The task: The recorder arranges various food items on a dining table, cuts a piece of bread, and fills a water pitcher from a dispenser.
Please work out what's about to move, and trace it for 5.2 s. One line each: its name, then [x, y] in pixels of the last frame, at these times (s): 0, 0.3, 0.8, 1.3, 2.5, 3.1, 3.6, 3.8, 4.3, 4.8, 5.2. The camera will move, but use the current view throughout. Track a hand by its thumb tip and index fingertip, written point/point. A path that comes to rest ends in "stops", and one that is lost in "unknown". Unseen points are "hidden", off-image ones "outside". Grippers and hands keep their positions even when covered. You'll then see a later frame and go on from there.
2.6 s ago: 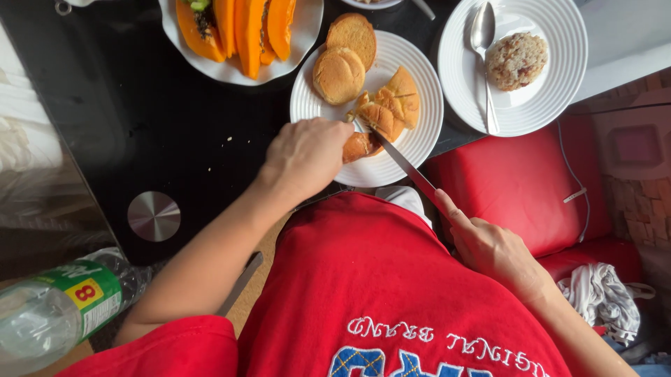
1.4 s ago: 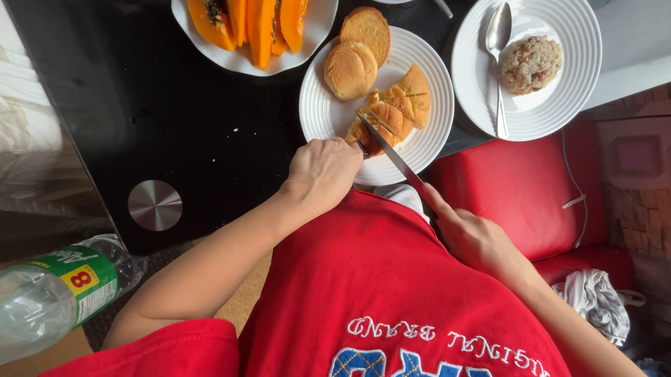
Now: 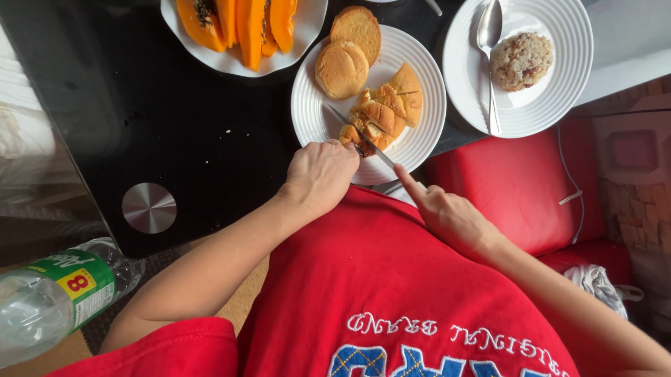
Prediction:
kitchen knife: [390, 163] [402, 175] [407, 176] [420, 187] [409, 185] [404, 187] [396, 183] [384, 172] [395, 176] stops
metal fork: [358, 150] hidden hidden hidden [354, 154] [346, 159] [348, 154] [349, 149] [348, 144] hidden hidden
left hand: [339, 158]/[339, 156] [340, 159]/[340, 159] [337, 160]/[338, 157] [336, 160]/[335, 157] [333, 162]/[336, 152] [323, 174]/[330, 154] [331, 164]/[332, 152] [331, 161]/[332, 153] [327, 157]/[328, 161] stops
right hand: [430, 208]/[408, 169] [438, 220]/[419, 174] [442, 222]/[428, 177] [462, 241]/[442, 189] [448, 237]/[429, 185] [436, 234]/[424, 192] [433, 224]/[410, 187] [424, 218]/[400, 182] [437, 219]/[409, 176] [431, 213]/[412, 173] [441, 219]/[412, 174]

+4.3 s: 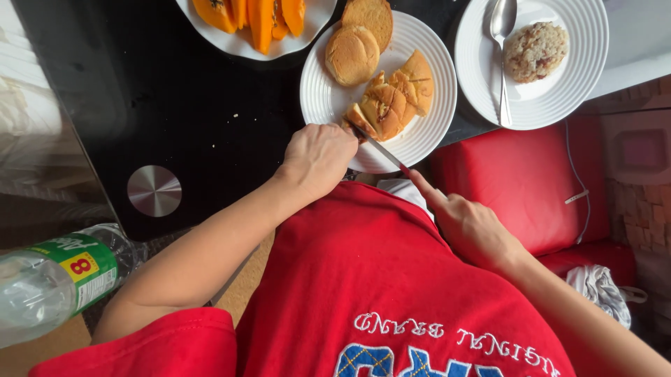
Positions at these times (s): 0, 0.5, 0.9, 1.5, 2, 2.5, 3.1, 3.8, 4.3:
kitchen knife: [401, 165] [399, 162] [400, 163] [419, 178] [416, 171] [407, 171] [485, 52] [494, 53] [494, 52]
metal fork: [354, 132] hidden hidden hidden [332, 133] [337, 136] [301, 14] [337, 6] [340, 17]
sliced golden bread roll: [392, 103] [390, 104] [390, 104] [391, 103] [388, 106] [389, 104] [380, 110] stops
round bun: [352, 55] [352, 55] [352, 55] [352, 55] [352, 55] [352, 55] [352, 55] [355, 70] [356, 71]
toasted bun slice: [369, 19] [369, 19] [369, 19] [369, 19] [369, 19] [369, 19] [366, 21] [381, 49] [384, 49]
left hand: [333, 144]/[334, 148] [334, 148]/[336, 151] [332, 144]/[333, 148] [331, 143]/[330, 147] [315, 147]/[323, 138] [314, 153]/[330, 133] [296, 38]/[305, 25] [323, 42]/[334, 35] [324, 56]/[336, 44]
right hand: [442, 210]/[415, 165] [436, 204]/[418, 163] [446, 210]/[418, 164] [477, 230]/[446, 179] [464, 226]/[443, 171] [447, 219]/[426, 173] [518, 87]/[508, 42] [541, 79]/[525, 43] [543, 77]/[526, 46]

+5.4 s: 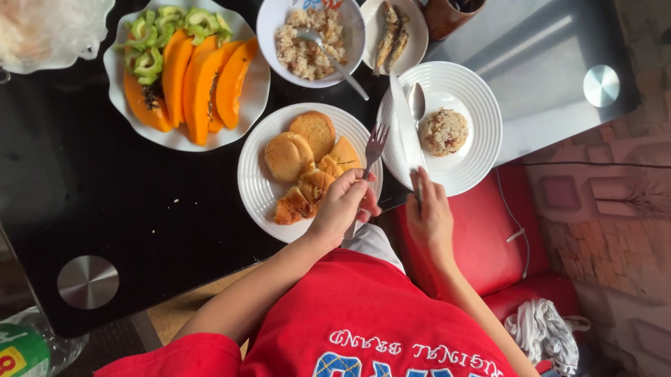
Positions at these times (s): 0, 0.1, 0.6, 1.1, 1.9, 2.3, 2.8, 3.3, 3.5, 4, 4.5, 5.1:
kitchen knife: [410, 141] [402, 139] [405, 143] [402, 144] [405, 150] [359, 147] [151, 84] outside outside [56, 10] [46, 28] [46, 28]
metal fork: [368, 168] [375, 165] [388, 154] [432, 147] [425, 153] [409, 141] stops
scalloped plate of papaya and greens: [187, 73] [187, 73] [187, 73] [187, 73] [187, 73] [187, 73] [187, 73] [187, 73] [187, 73] [187, 73] [181, 71] [191, 88]
plate with paper and plastic bags: [47, 26] [47, 26] [47, 26] [47, 26] [47, 26] [47, 26] [47, 26] [47, 26] outside outside [34, 28] [34, 28]
left hand: [364, 180]/[375, 182] [370, 179]/[380, 179] [395, 170]/[399, 166] [402, 181]/[390, 150] [408, 226]/[393, 194] [373, 239]/[358, 201] [227, 166]/[174, 133] [23, 67]/[63, 65] outside/[18, 43] outside/[10, 31] [138, 121]/[122, 101] [154, 141]/[136, 111]
right hand: [412, 197]/[421, 168] [405, 193]/[413, 164] [407, 184]/[413, 163] [433, 172]/[433, 162] [421, 170]/[423, 162] [414, 171]/[415, 163] [181, 149]/[181, 126] [101, 3]/[103, 12] [83, 4]/outside [37, 10]/outside [204, 46]/[198, 33] [359, 160]/[358, 149]

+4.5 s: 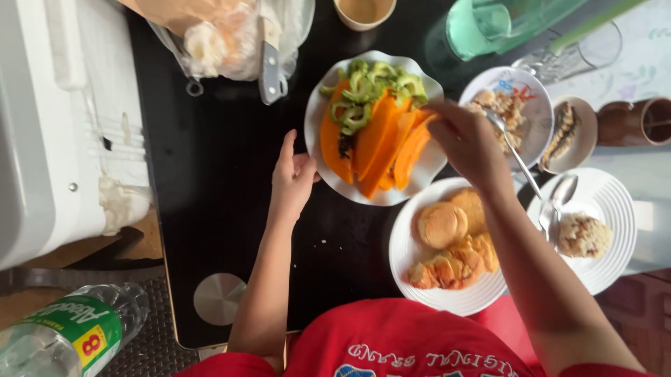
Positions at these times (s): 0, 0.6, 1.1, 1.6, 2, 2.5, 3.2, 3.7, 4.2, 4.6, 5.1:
white ribbed plate of bread: [453, 247] [453, 247] [448, 233] [447, 240] [444, 234] [450, 242] stops
scalloped plate of papaya and greens: [377, 128] [371, 139] [369, 147] [368, 137] stops
brown mug with spoon: [637, 123] [637, 123] [637, 123] [637, 123] [637, 123] [637, 123] [637, 123] [648, 118] [662, 148] [661, 151] [663, 167]
small saucer of fish: [565, 134] [565, 134] [565, 134] [565, 134] [565, 134] [565, 134] [565, 134] [565, 134] [565, 134] [567, 132] [588, 126]
left hand: [312, 159]/[294, 131] [320, 180]/[309, 146] [331, 215]/[298, 195] [332, 205]/[323, 176] [348, 224]/[330, 202] [381, 248]/[369, 223] [455, 153]/[419, 139] [499, 171]/[452, 151] [585, 187]/[542, 170] [566, 164]/[510, 161] [583, 164]/[534, 158]
right hand: [434, 125]/[426, 109] [519, 254]/[517, 242] [492, 281]/[513, 273] [501, 279]/[516, 265] [507, 271]/[518, 263] [526, 270]/[526, 264] [599, 140]/[654, 126] [626, 128]/outside [645, 169]/outside [651, 161]/outside outside

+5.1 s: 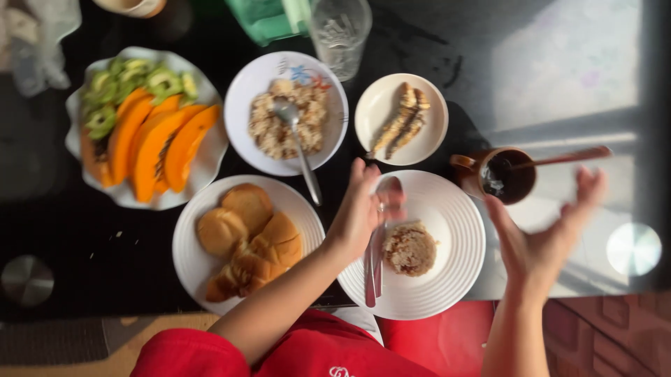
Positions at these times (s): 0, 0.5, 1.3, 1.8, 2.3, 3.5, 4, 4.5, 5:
white ribbed plate of bread: [250, 246] [250, 246] [250, 246] [233, 264] [203, 293] [203, 293] [203, 293] [203, 293] hidden
floral bowl of rice with spoon: [286, 112] [287, 115] [282, 144] [282, 144] [282, 144] [282, 144] [282, 144] [282, 144] hidden
mint green water pitcher: [270, 16] [270, 16] [270, 16] [270, 16] [270, 16] outside [60, 257] outside outside
left hand: [372, 168]/[359, 160] [218, 119]/[210, 103] [184, 221]/[184, 174] [154, 266]/[175, 233] [188, 119]/[208, 78] outside/[10, 26] outside outside outside
right hand: [486, 200]/[598, 180] [339, 153]/[355, 123] [345, 164]/[342, 129] [310, 245]/[330, 220] [282, 2]/outside outside outside outside outside

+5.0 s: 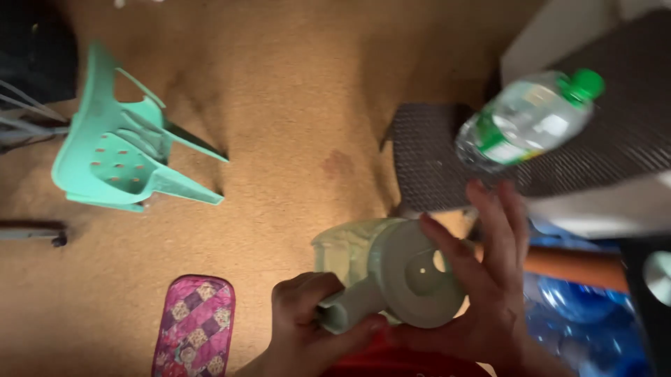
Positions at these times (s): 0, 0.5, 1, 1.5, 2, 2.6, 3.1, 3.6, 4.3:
mint green water pitcher: [388, 272] [244, 124] outside outside outside outside outside outside outside
left hand: [380, 329]/[348, 311] [230, 162]/[203, 153] [201, 0]/[200, 1] outside outside outside outside outside outside
right hand: [380, 321]/[429, 222] [210, 112]/[204, 38] outside outside outside outside outside outside outside

